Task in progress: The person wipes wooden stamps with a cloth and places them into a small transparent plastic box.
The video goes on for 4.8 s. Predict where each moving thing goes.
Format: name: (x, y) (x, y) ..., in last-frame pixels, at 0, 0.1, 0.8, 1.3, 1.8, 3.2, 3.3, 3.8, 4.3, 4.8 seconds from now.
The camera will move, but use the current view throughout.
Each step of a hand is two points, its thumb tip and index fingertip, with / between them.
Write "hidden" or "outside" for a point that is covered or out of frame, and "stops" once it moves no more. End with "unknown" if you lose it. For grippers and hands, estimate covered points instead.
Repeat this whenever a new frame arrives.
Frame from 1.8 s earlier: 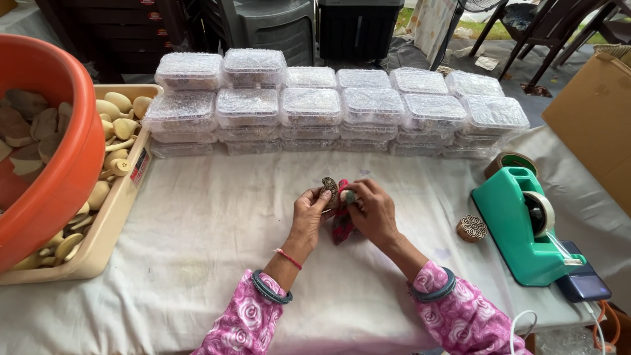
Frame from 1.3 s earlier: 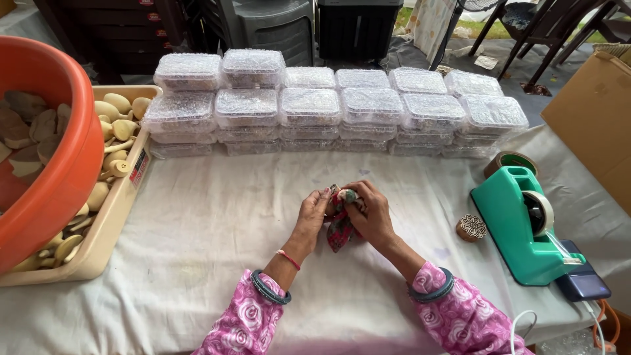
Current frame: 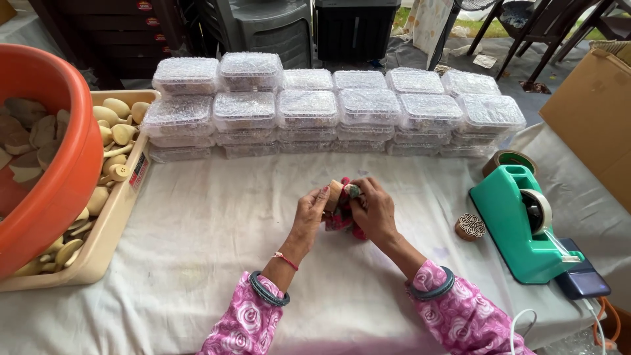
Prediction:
teardrop-shaped carved wooden stamp: (333, 195) (325, 184) (331, 200) (400, 212) (417, 217) stops
round flower-pattern wooden stamp: (469, 227) (469, 227) (469, 227) (469, 227) (469, 227) (406, 216) (392, 219) (382, 215) (379, 213) (377, 212)
red patterned cloth: (342, 212) (336, 214) (348, 244) (348, 244) (348, 244) (348, 244) (348, 244) (353, 245) (414, 202) (404, 196)
left hand: (325, 187)/(335, 191) (323, 184)/(322, 177) (343, 205)/(332, 191) (350, 217)/(346, 204) (322, 196)/(327, 192) (349, 220)/(345, 216) (350, 220)/(345, 217) (348, 217)/(341, 227) (369, 220)/(356, 198) (385, 230)/(368, 182)
right hand: (352, 200)/(350, 186) (348, 207)/(344, 193) (343, 199)/(344, 185) (399, 202)/(393, 199) (338, 236)/(331, 206) (403, 233)/(401, 204) (388, 232)/(383, 206) (372, 234)/(369, 202) (419, 222)/(425, 189) (407, 215)/(408, 183)

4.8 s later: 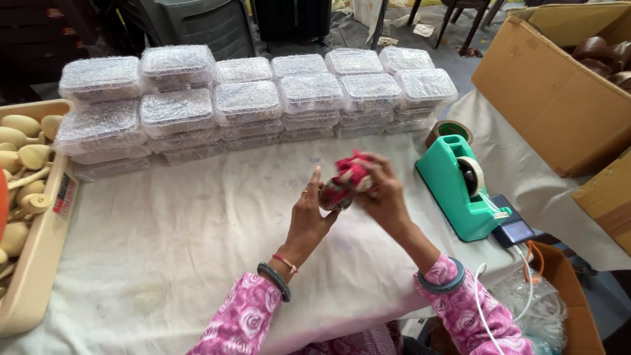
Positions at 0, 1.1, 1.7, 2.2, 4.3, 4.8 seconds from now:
round flower-pattern wooden stamp: (328, 196) (290, 181) (289, 174) (348, 195) (356, 198) (356, 198)
red patterned cloth: (348, 179) (318, 186) (307, 232) (306, 267) (286, 248) (292, 247)
left hand: (341, 211)/(318, 167) (302, 190)/(288, 167) (308, 186)/(285, 159) (351, 202)/(346, 187) unknown
right hand: (358, 194)/(355, 163) (323, 184)/(322, 170) (303, 223)/(293, 219) (298, 260)/(295, 248) (278, 253)/(277, 230) (281, 252)/(280, 229)

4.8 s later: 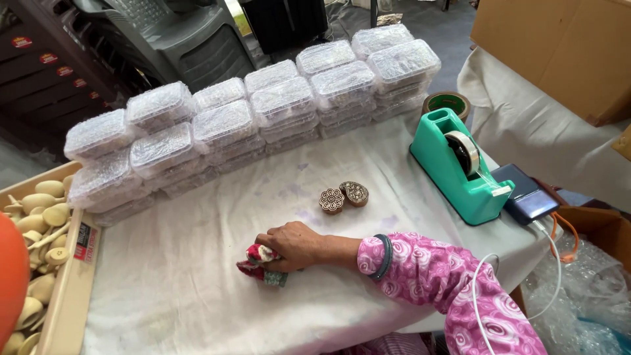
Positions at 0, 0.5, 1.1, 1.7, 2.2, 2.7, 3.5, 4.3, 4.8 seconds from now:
red patterned cloth: (261, 264) (263, 256) (280, 208) (271, 215) (278, 191) (261, 203) (257, 215) (272, 235) (264, 224)
small transparent hinged plastic box: hidden hidden (195, 231) (246, 262) (265, 218) (261, 217) (286, 226) (278, 233) (281, 229)
right hand: (266, 267)/(264, 245) (266, 258)/(260, 240) (275, 201)/(278, 193) (274, 218)/(269, 192) (286, 199)/(276, 172) (284, 215)/(254, 195) (273, 229)/(248, 210) (286, 239)/(266, 231) (279, 225)/(252, 211)

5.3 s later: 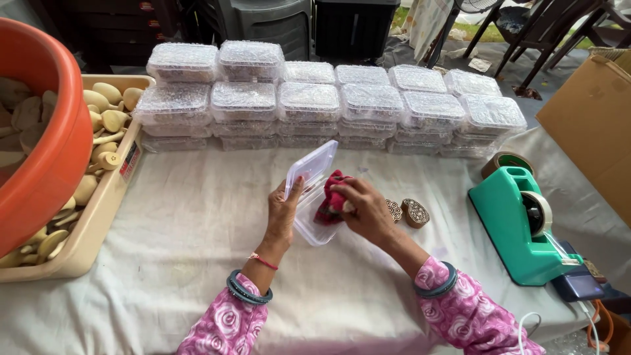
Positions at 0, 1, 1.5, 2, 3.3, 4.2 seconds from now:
red patterned cloth: (333, 199) (321, 209) (324, 210) (325, 218) (310, 235) (313, 245)
small transparent hinged plastic box: (314, 195) (313, 187) (313, 185) (326, 188) (314, 187) (317, 189)
left hand: (301, 179)/(307, 172) (299, 183)/(317, 176) (301, 181)/(315, 179) (317, 192)/(325, 190) (302, 182)/(319, 183) (310, 197)/(319, 185)
right hand: (339, 207)/(333, 185) (327, 221)/(319, 195) (333, 235)/(320, 217) (328, 224)/(330, 206) (320, 250)/(306, 217) (322, 243)/(315, 221)

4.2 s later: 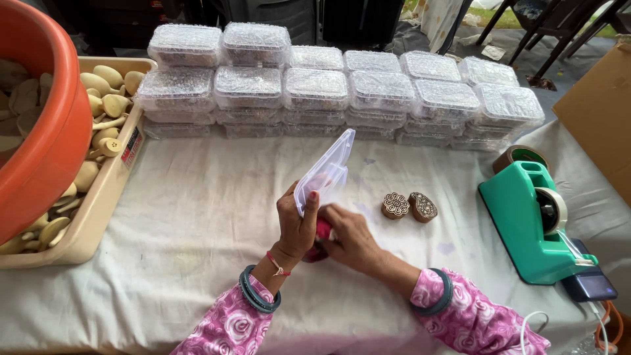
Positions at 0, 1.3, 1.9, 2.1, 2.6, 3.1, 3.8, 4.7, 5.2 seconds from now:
red patterned cloth: (318, 239) (334, 211) (338, 215) (370, 196) (369, 219) (378, 204) (328, 219) (346, 203) (340, 216)
small transparent hinged plastic box: (323, 182) (292, 165) (304, 166) (322, 168) (329, 174) (327, 169) (317, 175) (320, 170) (329, 175)
left hand: (316, 190)/(326, 178) (265, 171)/(280, 159) (288, 170)/(301, 161) (305, 172)/(319, 164) (315, 176)/(327, 163) (309, 174)/(315, 156) (304, 182)/(318, 184) (309, 186)/(323, 181) (314, 190)/(330, 185)
right hand: (327, 237)/(320, 214) (333, 218)/(335, 203) (345, 216)/(341, 192) (375, 189)/(372, 165) (390, 180)/(377, 163) (384, 184)/(374, 175) (332, 241)/(309, 212) (346, 208)/(343, 179) (334, 227)/(326, 199)

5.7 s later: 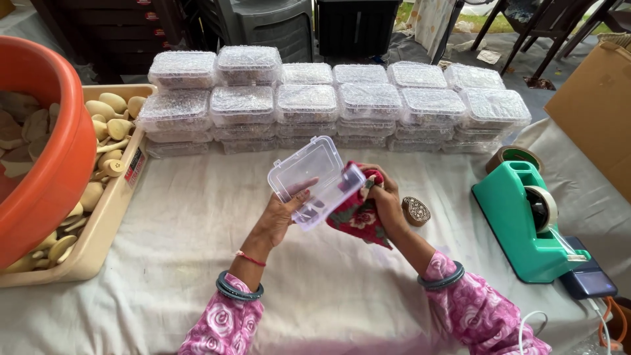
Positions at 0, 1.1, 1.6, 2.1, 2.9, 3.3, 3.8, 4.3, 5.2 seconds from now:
red patterned cloth: (360, 209) (317, 231) (325, 217) (340, 239) (314, 215) (354, 247) (332, 210) (369, 181) (332, 193)
small transparent hinged plastic box: (315, 183) (300, 219) (316, 232) (316, 235) (312, 242) (318, 234) (319, 231) (329, 209) (328, 205)
left hand: (307, 191)/(315, 179) (307, 205)/(302, 189) (306, 205)/(304, 205) (306, 210)/(309, 204) (307, 211)/(300, 204) (308, 213)/(310, 206) (309, 204)/(312, 181) (310, 196)/(310, 198) (304, 185)/(322, 181)
right hand: (371, 190)/(359, 171) (312, 253)/(296, 227) (322, 208)/(310, 189) (333, 251)/(316, 239) (322, 229)/(294, 216) (368, 261)/(339, 255) (327, 207)/(309, 192) (367, 178)/(366, 162) (329, 186)/(327, 160)

